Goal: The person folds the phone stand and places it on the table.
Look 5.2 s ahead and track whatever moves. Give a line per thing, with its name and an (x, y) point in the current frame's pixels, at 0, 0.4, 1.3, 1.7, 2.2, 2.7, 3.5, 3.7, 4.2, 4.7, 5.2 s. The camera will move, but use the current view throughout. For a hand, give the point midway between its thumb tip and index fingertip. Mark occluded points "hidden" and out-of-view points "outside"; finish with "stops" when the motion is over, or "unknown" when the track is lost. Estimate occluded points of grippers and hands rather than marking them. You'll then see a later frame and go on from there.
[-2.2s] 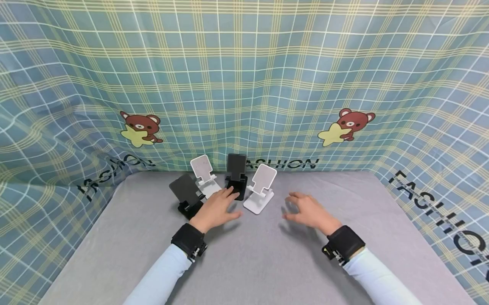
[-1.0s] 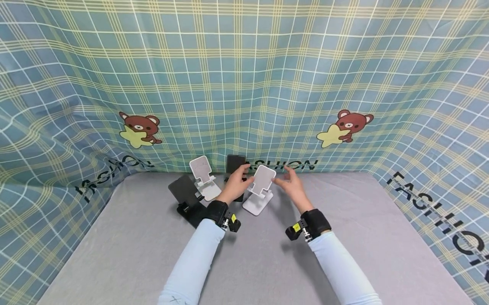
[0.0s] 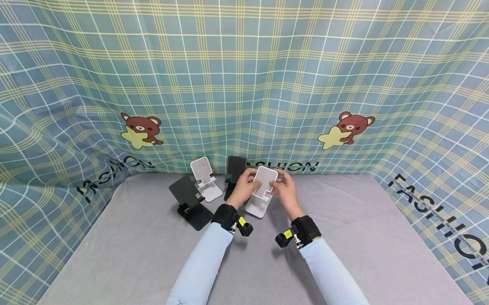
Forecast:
white folding phone stand: (262, 191) (262, 189) (263, 210) (265, 209) (263, 210) (261, 209) (262, 209) (260, 209) (262, 213) (264, 217) (263, 217)
left hand: (261, 176) (259, 174) (258, 195) (239, 187) (258, 216) (260, 217) (260, 218) (260, 217) (261, 219) stops
right hand: (273, 177) (274, 173) (272, 193) (274, 192) (272, 192) (270, 190) (256, 206) (255, 206) (256, 203) stops

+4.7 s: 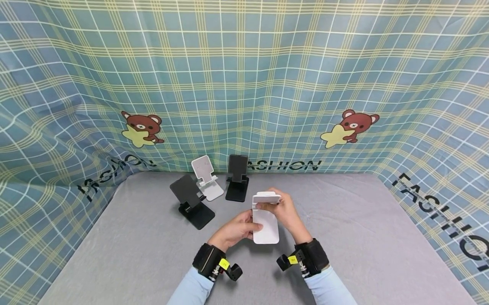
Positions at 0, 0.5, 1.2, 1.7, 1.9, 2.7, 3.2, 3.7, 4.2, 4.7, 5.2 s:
white folding phone stand: (265, 217) (265, 216) (264, 220) (261, 220) (258, 219) (256, 218) (255, 213) (257, 212) stops
left hand: (265, 221) (265, 221) (265, 223) (261, 221) (258, 216) (255, 214) (252, 213) (253, 211) (250, 205) (251, 210) (251, 212)
right hand: (259, 202) (259, 199) (259, 197) (255, 203) (250, 211) (247, 227) (267, 198) (264, 202) stops

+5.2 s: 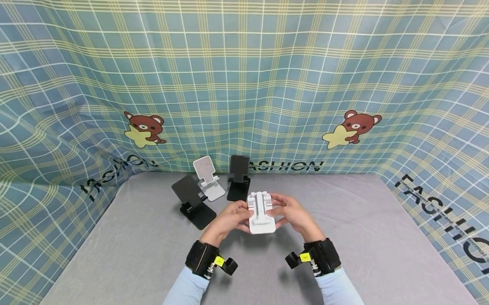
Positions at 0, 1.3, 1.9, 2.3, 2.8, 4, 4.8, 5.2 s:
white folding phone stand: (261, 213) (331, 223) (333, 227) stops
black folding phone stand: (239, 179) (239, 179) (239, 179) (239, 179) (239, 179) (240, 178) (247, 186) (258, 194)
left hand: (253, 212) (324, 226) (326, 227) (326, 227) (315, 222) (233, 168) (243, 172) (253, 181)
right hand: (268, 204) (339, 216) (341, 222) (341, 222) (344, 217) (254, 174) (252, 173) (263, 182)

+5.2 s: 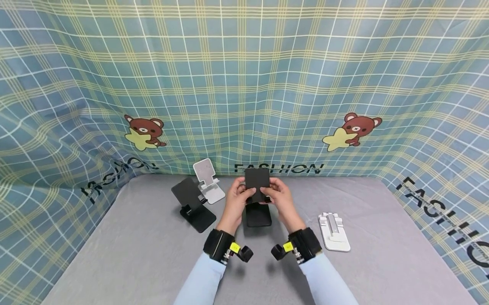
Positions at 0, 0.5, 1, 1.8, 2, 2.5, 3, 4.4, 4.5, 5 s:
black folding phone stand: (258, 197) (265, 205) (271, 201) (270, 202) (270, 202) (272, 203) (273, 206) (274, 214) (274, 214) (267, 218)
left hand: (253, 183) (260, 192) (245, 195) (268, 213) (268, 213) (270, 214) (272, 216) (273, 222) (273, 223) (267, 217)
right hand: (263, 185) (271, 192) (277, 190) (277, 192) (278, 188) (269, 197) (270, 196) (279, 183) (274, 188) (263, 204)

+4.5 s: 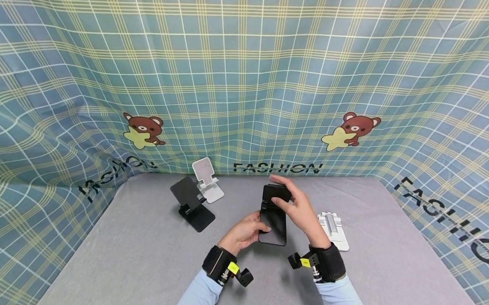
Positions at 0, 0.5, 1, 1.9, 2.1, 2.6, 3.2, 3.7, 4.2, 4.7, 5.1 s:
black folding phone stand: (274, 213) (266, 217) (256, 209) (260, 207) (260, 208) (263, 206) (265, 207) (285, 216) (297, 223) (302, 227) (302, 229)
left hand: (272, 222) (266, 216) (256, 208) (258, 206) (259, 208) (256, 202) (258, 206) (274, 216) (287, 228) (292, 234) (292, 235)
right hand: (274, 186) (262, 203) (251, 213) (269, 196) (270, 197) (274, 196) (274, 198) (291, 206) (306, 215) (311, 219) (312, 221)

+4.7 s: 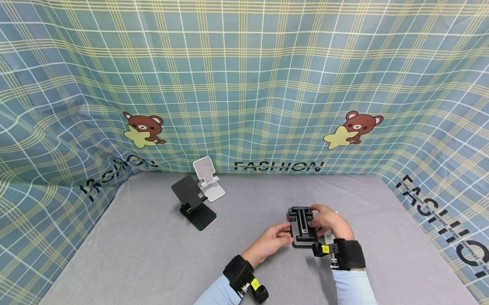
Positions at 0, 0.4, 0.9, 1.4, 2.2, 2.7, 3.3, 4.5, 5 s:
black folding phone stand: (193, 202) (193, 202) (193, 202) (193, 202) (194, 202) (196, 203) (217, 204) (260, 218) (262, 211)
left hand: (293, 233) (293, 235) (289, 233) (212, 181) (178, 187) (183, 188) (207, 184) (250, 192) (244, 204)
right hand: (312, 218) (313, 221) (311, 220) (289, 199) (211, 193) (203, 196) (225, 198) (261, 203) (264, 198)

